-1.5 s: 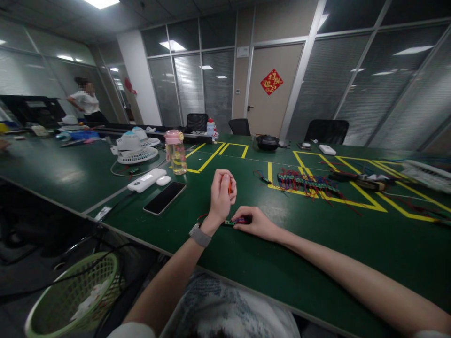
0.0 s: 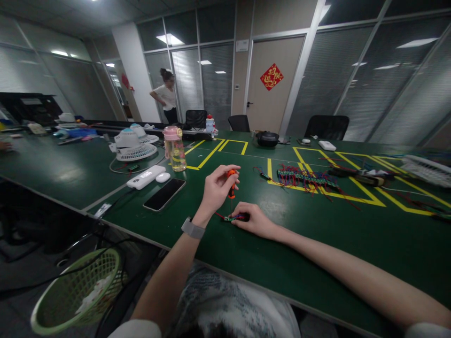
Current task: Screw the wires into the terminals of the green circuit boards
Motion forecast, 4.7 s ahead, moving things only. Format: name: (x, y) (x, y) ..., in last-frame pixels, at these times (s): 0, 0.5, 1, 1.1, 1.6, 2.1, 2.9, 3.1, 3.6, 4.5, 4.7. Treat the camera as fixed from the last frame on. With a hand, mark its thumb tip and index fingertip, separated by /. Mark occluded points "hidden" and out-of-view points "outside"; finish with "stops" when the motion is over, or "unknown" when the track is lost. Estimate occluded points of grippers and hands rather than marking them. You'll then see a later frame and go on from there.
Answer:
left hand: (239, 176)/(241, 171) (241, 178)/(243, 174) (238, 176)/(245, 171) (236, 174)/(244, 166) (237, 185)/(248, 179) (242, 187)/(249, 179) (227, 179)/(230, 173) (225, 177)/(229, 166) (232, 180)/(233, 171) (238, 173)/(241, 167) (236, 171)/(239, 168)

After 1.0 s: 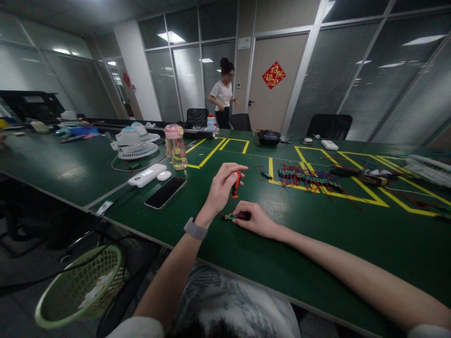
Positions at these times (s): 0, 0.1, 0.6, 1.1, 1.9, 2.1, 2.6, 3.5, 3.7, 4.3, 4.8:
orange and black screwdriver: (235, 187) (235, 185) (233, 191) (230, 190) (225, 188) (226, 187) (228, 189) (233, 183) stops
left hand: (239, 175)/(246, 170) (237, 173)/(245, 165) (238, 184)/(249, 177) (243, 185)/(250, 178) (228, 177)/(231, 172) (226, 176)/(230, 164) (233, 178)/(234, 170) (239, 172)/(242, 166) (237, 169)/(240, 166) (235, 168)/(240, 163) (237, 172)/(238, 166)

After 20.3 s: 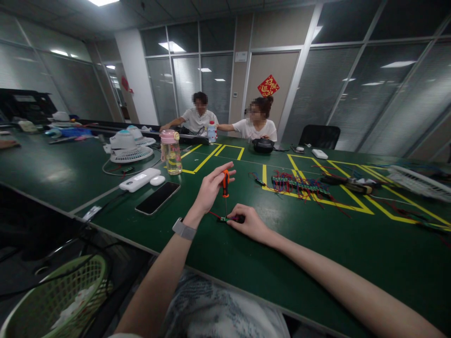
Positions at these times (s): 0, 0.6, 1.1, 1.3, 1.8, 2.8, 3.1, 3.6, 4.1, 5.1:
orange and black screwdriver: (225, 187) (224, 188) (226, 185) (226, 188) (227, 186) (226, 186) (226, 186) (227, 186) (223, 185) (219, 209)
left hand: (227, 174)/(232, 165) (231, 178)/(233, 170) (227, 175)/(232, 165) (232, 179)/(233, 169) (225, 173)/(233, 166) (230, 177)/(232, 164) (226, 174)/(232, 164) (230, 176)/(232, 165) (229, 176)/(226, 165) (223, 218)/(226, 213)

